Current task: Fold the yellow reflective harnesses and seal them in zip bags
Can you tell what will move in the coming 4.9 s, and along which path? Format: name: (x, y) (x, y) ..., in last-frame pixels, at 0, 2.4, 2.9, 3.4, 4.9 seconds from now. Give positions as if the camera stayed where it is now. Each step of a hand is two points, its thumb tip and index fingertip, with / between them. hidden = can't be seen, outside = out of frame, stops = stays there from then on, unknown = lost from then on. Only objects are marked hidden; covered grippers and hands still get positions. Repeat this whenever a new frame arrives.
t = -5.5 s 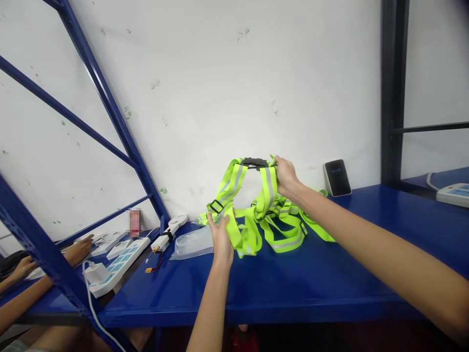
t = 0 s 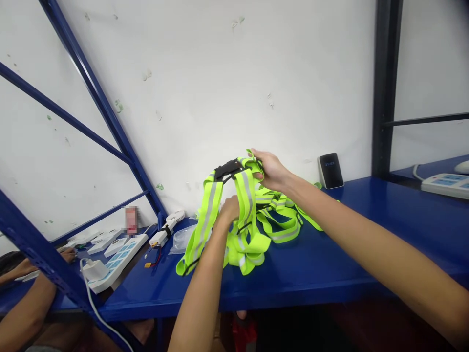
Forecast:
yellow reflective harness: (236, 210) (262, 237) (264, 238) (261, 243) (256, 220)
left hand: (250, 194)/(249, 196) (237, 205)/(242, 206) (247, 209)/(243, 202) unknown
right hand: (250, 151)/(252, 157) (253, 206)/(253, 203) (255, 205)/(249, 192) (250, 212)/(247, 193) (255, 204)/(250, 187)

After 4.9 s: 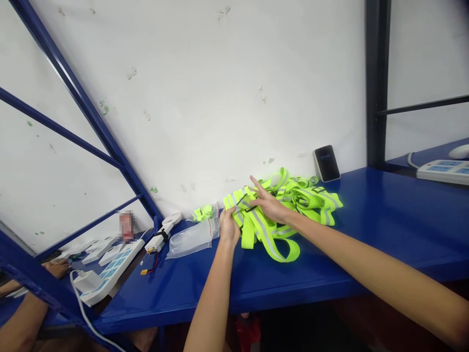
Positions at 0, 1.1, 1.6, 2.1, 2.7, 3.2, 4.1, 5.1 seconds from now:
yellow reflective harness: (253, 219) (251, 213) (256, 208) (250, 211) (248, 211) (249, 211) (255, 208) (241, 218)
left hand: (237, 206)/(235, 199) (241, 206)/(229, 196) (254, 212)/(251, 202) (248, 209)/(238, 200) (240, 205)/(239, 203) (241, 206)/(240, 204) (254, 219)/(253, 211) (231, 200)/(235, 196)
right hand: (250, 203)/(244, 185) (251, 202)/(246, 189) (261, 194)/(259, 172) (265, 203)/(247, 190) (265, 201)/(248, 188) (264, 198)/(252, 183) (273, 194)/(257, 180) (251, 224)/(244, 191)

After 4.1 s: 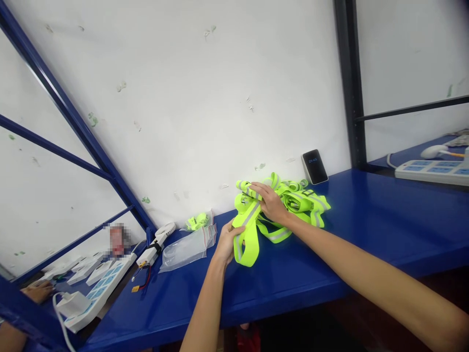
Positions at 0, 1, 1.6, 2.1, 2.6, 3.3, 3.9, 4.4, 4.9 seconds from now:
yellow reflective harness: (248, 215) (234, 225) (237, 233) (237, 235) (239, 235) (231, 228) (236, 223) (241, 222) (241, 220)
left hand: (246, 226)/(246, 217) (223, 208)/(228, 203) (227, 213)/(236, 220) (230, 222)/(231, 233) (234, 228)/(234, 237) (193, 219)/(201, 214) (229, 218)/(227, 210) (225, 211)/(228, 207) (233, 211)/(241, 213)
right hand: (265, 200)/(248, 187) (244, 231)/(236, 198) (243, 225)/(230, 214) (244, 230)/(233, 221) (240, 249)/(228, 224) (238, 235)/(237, 227) (237, 220)/(237, 216) stops

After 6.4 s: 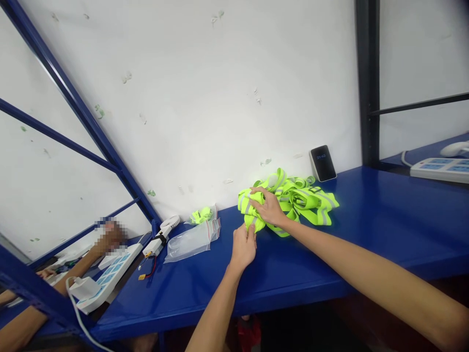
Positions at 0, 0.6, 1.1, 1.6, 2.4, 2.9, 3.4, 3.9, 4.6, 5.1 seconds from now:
yellow reflective harness: (251, 207) (239, 210) (234, 215) (238, 221) (240, 218) (245, 215) (246, 224) (241, 225) (244, 232) (232, 237)
clear zip bag: (188, 242) (188, 242) (188, 242) (193, 242) (215, 227) (234, 220) (239, 224) (241, 225) (247, 229) (233, 235)
left hand: (255, 223)/(256, 237) (239, 219)/(243, 227) (233, 223)/(240, 228) (214, 244)/(209, 216) (238, 238)/(228, 204) (244, 242)/(232, 202) (251, 237)/(246, 209) (242, 239)/(240, 212) (253, 240)/(243, 209) (234, 209)/(235, 215)
right hand: (252, 200)/(250, 194) (247, 222)/(236, 215) (241, 228)/(231, 222) (239, 224)/(239, 218) (242, 214)/(241, 208) (245, 212)/(243, 205) (245, 219)/(238, 202) (248, 227)/(237, 218) (244, 224)/(242, 222) (246, 223)/(246, 223)

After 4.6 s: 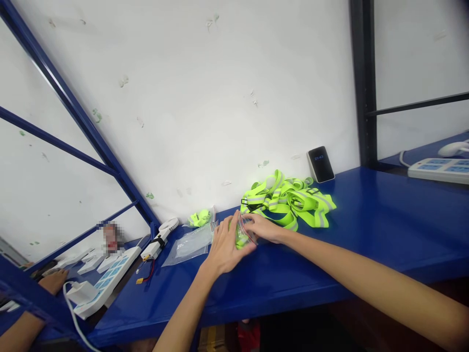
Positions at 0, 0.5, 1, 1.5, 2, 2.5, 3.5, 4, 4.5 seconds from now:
yellow reflective harness: (241, 236) (229, 241) (239, 241) (241, 240) (241, 240) (241, 240) (239, 240) stops
clear zip bag: (240, 236) (229, 239) (237, 241) (239, 240) (239, 240) (240, 240) (237, 238) stops
left hand: (249, 244)/(240, 213) (231, 213)/(232, 218) (234, 215)/(236, 220) (234, 217)/(236, 222) (236, 218)/(239, 221) (235, 218)/(240, 220) (235, 218)/(236, 219) (234, 218)/(234, 218) (235, 218)/(229, 213)

